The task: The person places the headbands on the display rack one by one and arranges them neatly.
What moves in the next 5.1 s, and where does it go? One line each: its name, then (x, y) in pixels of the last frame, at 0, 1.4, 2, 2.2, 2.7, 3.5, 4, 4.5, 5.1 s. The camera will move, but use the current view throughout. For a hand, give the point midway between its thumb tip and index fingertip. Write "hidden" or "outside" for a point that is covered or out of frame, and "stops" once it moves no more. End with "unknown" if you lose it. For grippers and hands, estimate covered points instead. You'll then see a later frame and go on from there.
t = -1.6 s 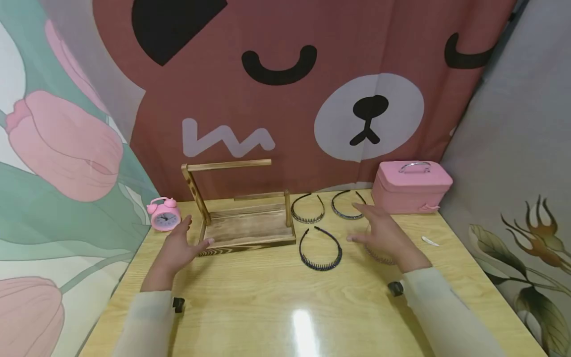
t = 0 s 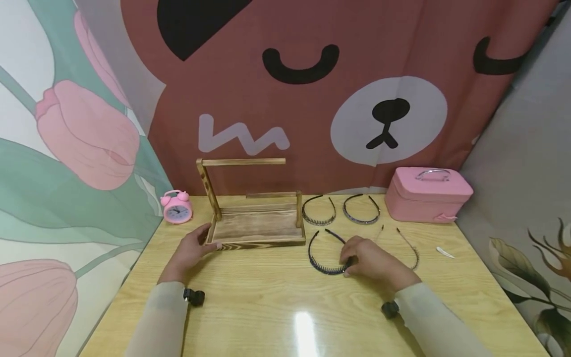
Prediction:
navy blue toothed headband: (328, 269) (332, 194) (315, 164) (307, 154) (278, 126) (258, 130) (245, 131) (235, 138) (226, 156)
right hand: (344, 271) (344, 204) (322, 169) (311, 156) (283, 131) (261, 132) (249, 130) (238, 137) (229, 154)

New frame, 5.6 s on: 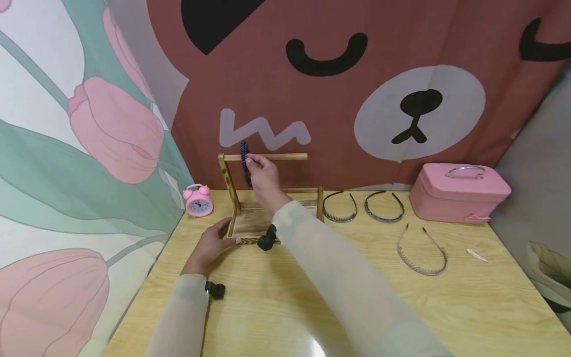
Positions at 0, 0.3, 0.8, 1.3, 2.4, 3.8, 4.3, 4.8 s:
navy blue toothed headband: (244, 159) (240, 160) (232, 166) stops
pink beaded headband: (425, 271) (425, 271) (425, 271) (425, 271) (425, 271) (423, 264) (430, 236) (402, 209)
right hand: (246, 156) (241, 159) (235, 163) (233, 167) (365, 218) (430, 271) (416, 227) (386, 194)

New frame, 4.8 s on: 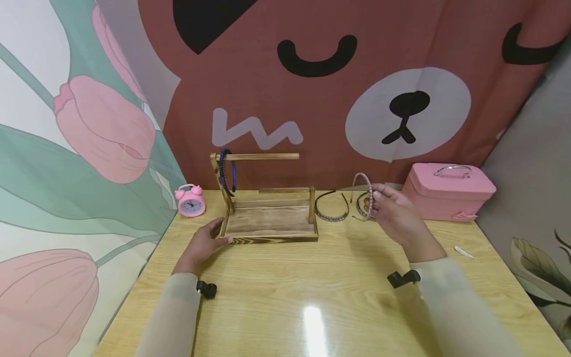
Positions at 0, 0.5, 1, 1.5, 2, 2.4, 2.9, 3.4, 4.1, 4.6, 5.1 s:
pink beaded headband: (368, 190) (350, 171) (324, 142) (295, 116) (262, 120) (251, 143) (238, 160) (232, 166) (231, 167) stops
right hand: (375, 193) (355, 169) (334, 152) (303, 122) (268, 121) (253, 143) (242, 160) (235, 162) stops

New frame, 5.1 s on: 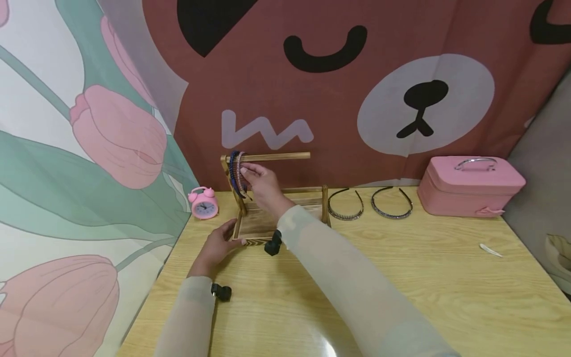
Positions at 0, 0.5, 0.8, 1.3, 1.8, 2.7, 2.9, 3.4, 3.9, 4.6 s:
black headband with blue rhinestones: (393, 215) (393, 215) (393, 215) (393, 215) (394, 217) (395, 199) (398, 186) (394, 178) (379, 161) (345, 138)
right hand: (242, 166) (268, 181) (305, 213) (394, 213) (399, 217) (400, 205) (402, 196) (397, 181) (382, 165) (349, 142)

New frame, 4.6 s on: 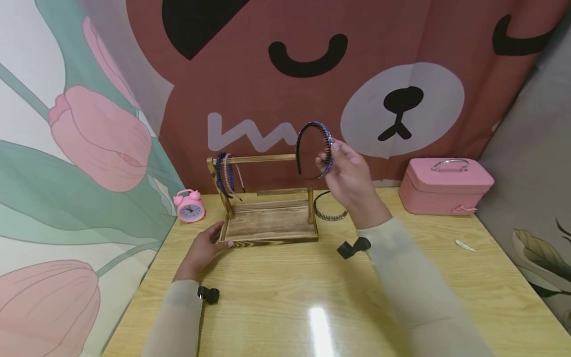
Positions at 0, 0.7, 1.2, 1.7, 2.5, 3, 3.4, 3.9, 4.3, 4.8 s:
black headband with blue rhinestones: (325, 137) (295, 143) (265, 124) (259, 129) (246, 151) (237, 166) (235, 169) stops
right hand: (332, 143) (301, 153) (269, 134) (261, 135) (246, 154) (237, 168) (236, 169) (250, 170) (309, 181) (343, 202)

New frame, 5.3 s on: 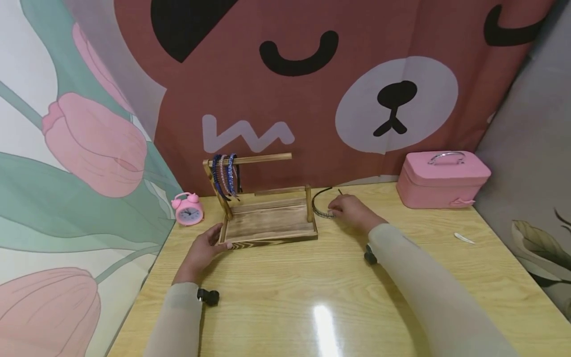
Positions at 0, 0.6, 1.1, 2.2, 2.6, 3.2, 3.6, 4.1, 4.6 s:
black headband with silver rhinestones: (326, 214) (327, 206) (343, 176) (286, 135) (257, 121) (243, 139) (239, 162) (244, 172) (241, 173)
right hand: (332, 211) (340, 210) (352, 184) (298, 129) (268, 120) (254, 136) (247, 157) (248, 164) (246, 164)

